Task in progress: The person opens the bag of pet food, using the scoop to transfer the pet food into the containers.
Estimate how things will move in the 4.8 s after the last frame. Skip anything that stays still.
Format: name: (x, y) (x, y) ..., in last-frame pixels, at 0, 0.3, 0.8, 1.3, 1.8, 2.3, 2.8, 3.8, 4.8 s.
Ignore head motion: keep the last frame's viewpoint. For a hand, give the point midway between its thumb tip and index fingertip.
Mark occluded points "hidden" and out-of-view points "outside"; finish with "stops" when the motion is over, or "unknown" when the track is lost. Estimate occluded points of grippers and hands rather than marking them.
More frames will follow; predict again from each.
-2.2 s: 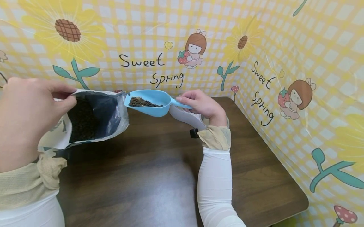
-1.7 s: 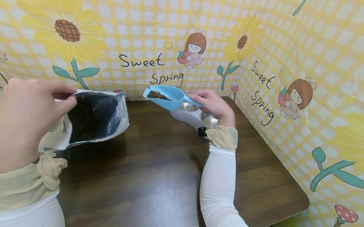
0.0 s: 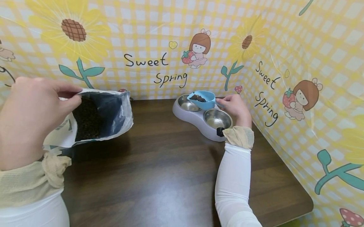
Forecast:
right hand: (212, 104) (211, 103) (209, 103) (206, 102) (205, 101) (204, 100) (203, 99) (201, 99) (202, 95)

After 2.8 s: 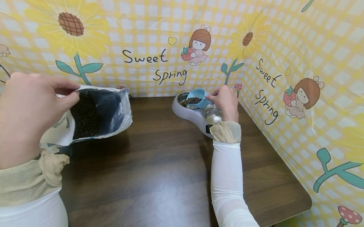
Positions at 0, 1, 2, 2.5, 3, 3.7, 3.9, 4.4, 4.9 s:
light blue plastic scoop: (198, 98) (199, 97) (200, 93) (201, 92) (201, 92) (204, 96) (205, 96) (187, 86) (152, 102)
right hand: (202, 97) (201, 96) (201, 93) (202, 92) (204, 93) (206, 100) (205, 102) (197, 94) (172, 105)

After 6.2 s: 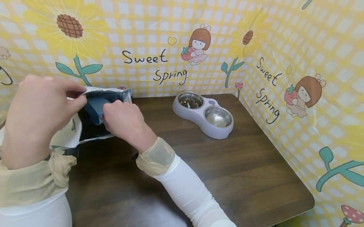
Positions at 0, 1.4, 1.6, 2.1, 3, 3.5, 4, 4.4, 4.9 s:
light blue plastic scoop: (97, 109) (93, 122) (92, 120) (91, 120) (92, 116) (102, 111) (108, 108) (116, 109) (147, 101)
white foil-lined pet food bag: (81, 119) (81, 119) (80, 119) (80, 119) (81, 119) (84, 118) (87, 119) stops
right hand: (103, 120) (98, 125) (97, 124) (93, 122) (102, 118) (120, 112) (131, 109) (143, 108) (169, 102)

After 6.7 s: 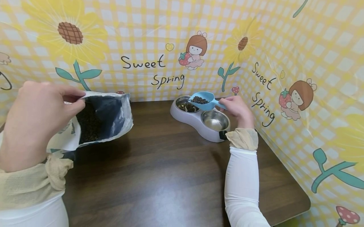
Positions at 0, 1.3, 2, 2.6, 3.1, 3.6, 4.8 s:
light blue plastic scoop: (205, 101) (202, 102) (200, 101) (198, 101) (201, 100) (199, 99) (195, 98)
right hand: (214, 105) (208, 104) (204, 103) (202, 101) (205, 101) (203, 100) (199, 100)

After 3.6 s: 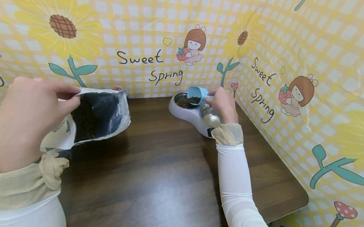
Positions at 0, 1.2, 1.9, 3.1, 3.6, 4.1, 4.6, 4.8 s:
light blue plastic scoop: (198, 95) (194, 94) (199, 90) (196, 82) (171, 91) (138, 106) (103, 108) (101, 108)
left hand: (71, 93) (71, 93) (71, 93) (75, 95) (76, 96) (77, 95) stops
right hand: (202, 97) (198, 97) (201, 95) (201, 95) (188, 102) (150, 117) (109, 120) (108, 120)

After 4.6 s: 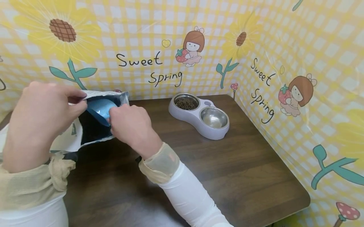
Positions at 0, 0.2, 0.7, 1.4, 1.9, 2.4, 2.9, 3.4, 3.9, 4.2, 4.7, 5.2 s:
light blue plastic scoop: (102, 110) (100, 110) (93, 122) (95, 129) (94, 126) (102, 118) (103, 118) (104, 121) (105, 120) (105, 118) (110, 111) (141, 107)
right hand: (108, 122) (107, 122) (103, 128) (101, 132) (108, 126) (119, 118) (122, 118) (126, 122) (126, 120) (126, 118) (132, 113) (163, 109)

